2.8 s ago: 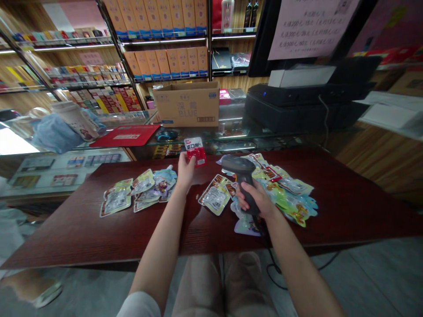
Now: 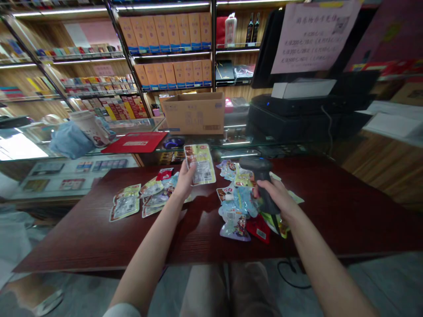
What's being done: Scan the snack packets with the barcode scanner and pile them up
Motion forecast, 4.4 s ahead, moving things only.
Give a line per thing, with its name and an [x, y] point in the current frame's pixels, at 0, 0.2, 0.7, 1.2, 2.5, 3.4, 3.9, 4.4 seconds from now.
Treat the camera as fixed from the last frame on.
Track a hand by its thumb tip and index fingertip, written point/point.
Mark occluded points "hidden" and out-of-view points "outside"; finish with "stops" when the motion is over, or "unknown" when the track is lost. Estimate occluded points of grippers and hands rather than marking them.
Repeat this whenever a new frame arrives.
black handheld barcode scanner: [262, 180] [264, 181] [234, 179] [232, 181] [225, 188] [271, 183] [277, 184] [282, 183]
yellow and clear snack packet: [200, 164] [198, 160] [195, 157] [195, 159] [169, 184] stops
yellow and clear snack packet: [260, 172] [260, 172] [260, 172] [260, 172] [260, 172] [260, 172] [253, 172] [250, 159]
left hand: [196, 163]/[195, 159] [193, 160]/[191, 156] [191, 160]/[189, 154] [192, 161]/[191, 155] [161, 181]/[157, 175] [241, 177]/[234, 177] [243, 179]/[239, 176] [227, 158]/[225, 154]
right hand: [258, 181]/[257, 184] [256, 184]/[256, 188] [227, 186]/[226, 181] [225, 187]/[225, 186] [218, 195]/[219, 192] [264, 185]/[267, 187] [272, 186]/[274, 190] [277, 186]/[276, 190]

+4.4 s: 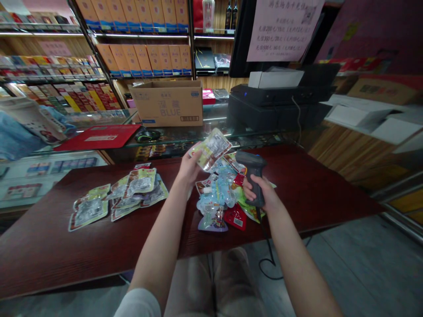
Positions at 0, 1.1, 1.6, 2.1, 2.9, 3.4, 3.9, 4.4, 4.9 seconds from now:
black handheld barcode scanner: [254, 173] [252, 174] [240, 180] [236, 180] [237, 181] [230, 182] [226, 183] [239, 180] [254, 179]
yellow and clear snack packet: [211, 149] [202, 159] [193, 158] [193, 159] [191, 159] [147, 172] [147, 182] [150, 182] [185, 184]
left hand: [203, 150]/[202, 146] [191, 159]/[196, 158] [195, 157]/[193, 156] [194, 157]/[191, 154] [192, 158]/[188, 156] [146, 168]/[140, 165] [142, 176]/[125, 168] [147, 174]/[137, 168] [221, 188]/[214, 184]
right hand: [250, 176]/[250, 180] [249, 178]/[245, 178] [236, 185]/[239, 187] [230, 186]/[230, 184] [231, 186]/[237, 189] [224, 188]/[229, 192] [220, 188]/[224, 190] [233, 185]/[236, 188] [247, 183]/[251, 188]

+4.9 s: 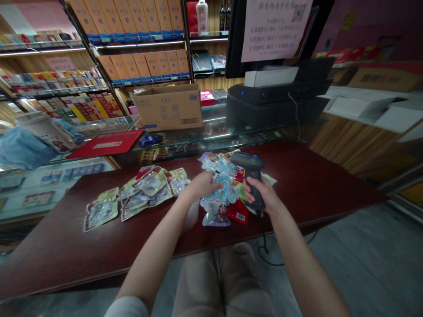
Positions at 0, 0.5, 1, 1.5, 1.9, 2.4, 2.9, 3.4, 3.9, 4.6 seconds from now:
black handheld barcode scanner: [252, 174] [261, 171] [260, 171] [255, 172] [230, 175] [228, 176] [228, 177] [232, 175] [240, 176] [238, 178]
blue and green spouted pouch: [225, 184] [228, 178] [220, 168] [207, 158] [192, 161] [193, 162] [195, 163] [194, 163] [160, 180] [156, 190]
left hand: [222, 185]/[216, 181] [225, 184]/[221, 179] [215, 170]/[209, 162] [193, 154]/[192, 155] [176, 154]/[186, 150] [182, 152]/[186, 155] [184, 152]/[188, 155] [183, 151]/[186, 155] [157, 162]/[153, 163] [149, 175]/[142, 174]
right hand: [246, 178]/[250, 183] [255, 174]/[257, 178] [256, 175]/[253, 175] [249, 176]/[252, 179] [225, 184]/[228, 183] [222, 185]/[226, 185] [222, 185]/[225, 186] [226, 182]/[231, 186] [234, 180]/[240, 184] [232, 183]/[238, 186]

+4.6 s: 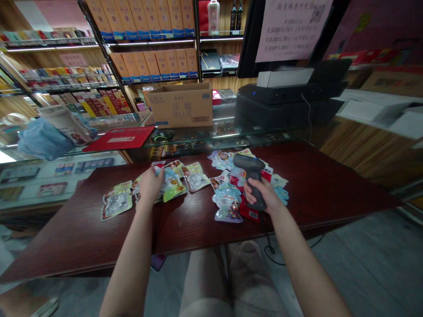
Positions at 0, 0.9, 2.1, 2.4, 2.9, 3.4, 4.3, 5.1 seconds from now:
black handheld barcode scanner: [253, 175] [283, 170] [269, 168] [267, 167] [267, 168] [259, 168] [236, 167] [238, 169]
red snack packet with white top: [229, 180] [229, 180] [231, 178] [230, 178] [225, 174] [213, 153] [202, 152] [186, 169]
left hand: [163, 170]/[155, 169] [216, 171]/[214, 169] [222, 178]/[219, 175] [222, 180]/[217, 182] [214, 165]/[214, 165] [196, 151]/[199, 150] [199, 152]/[193, 147] [184, 165]/[184, 159]
right hand: [248, 180]/[252, 184] [277, 173]/[279, 179] [264, 170]/[265, 174] [261, 169]/[265, 175] [262, 169]/[265, 173] [254, 169]/[256, 171] [230, 173]/[232, 173] [234, 173]/[233, 172]

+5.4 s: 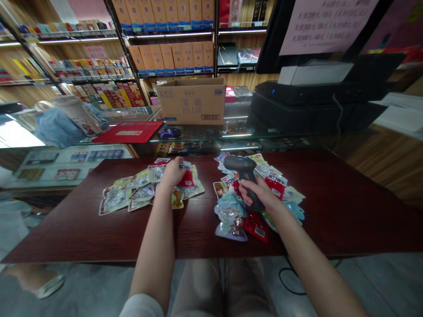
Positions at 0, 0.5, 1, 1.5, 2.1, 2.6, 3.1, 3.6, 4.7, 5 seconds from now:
black handheld barcode scanner: [245, 176] [251, 174] [268, 171] [265, 173] [260, 177] [256, 178] [255, 178] [258, 177] stops
red snack packet with white top: [232, 182] [232, 182] [235, 185] [229, 174] [209, 155] [212, 153] [213, 154] [190, 167] [195, 168] [197, 168]
left hand: [183, 170]/[184, 160] [180, 170]/[180, 163] [229, 179]/[224, 178] [225, 170]/[221, 168] [209, 156]/[201, 151] [212, 155]/[206, 148] [212, 156]/[206, 148] [188, 167]/[181, 155] [174, 174]/[174, 167] [219, 190]/[215, 186]
right hand: [239, 181]/[243, 184] [244, 178]/[250, 182] [262, 173]/[266, 178] [259, 175]/[260, 176] [253, 180]/[256, 181] [249, 183]/[250, 182] [249, 183]/[252, 185] [252, 180]/[256, 183] [255, 180]/[256, 181] [256, 179]/[259, 181]

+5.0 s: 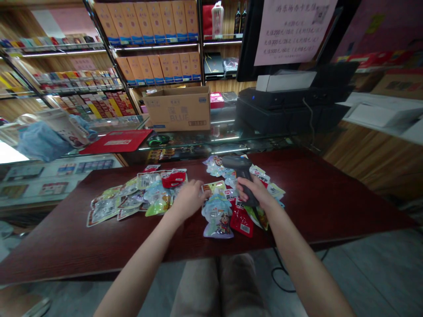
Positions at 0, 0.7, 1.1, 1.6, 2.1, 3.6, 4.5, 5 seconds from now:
black handheld barcode scanner: [241, 174] [243, 174] [244, 173] [242, 174] [239, 176] [241, 176] [251, 172] [280, 187]
blue and purple spouted pouch: [217, 217] [214, 213] [205, 177] [207, 163] [206, 162] [178, 174] [173, 192] [173, 192]
yellow and clear snack packet: [214, 189] [214, 189] [214, 189] [214, 189] [214, 189] [214, 189] [214, 189] [219, 198]
left hand: [206, 192]/[203, 188] [216, 200]/[210, 193] [206, 169]/[203, 167] [197, 154]/[199, 154] [195, 154]/[201, 151] [173, 159]/[175, 166] [162, 177]/[159, 176] [219, 194]/[209, 192]
right hand: [237, 179]/[241, 181] [238, 177]/[242, 180] [239, 177]/[243, 179] [236, 180]/[239, 181] [234, 182]/[238, 183] [235, 181]/[240, 183] [247, 174]/[250, 177] [274, 190]/[275, 196]

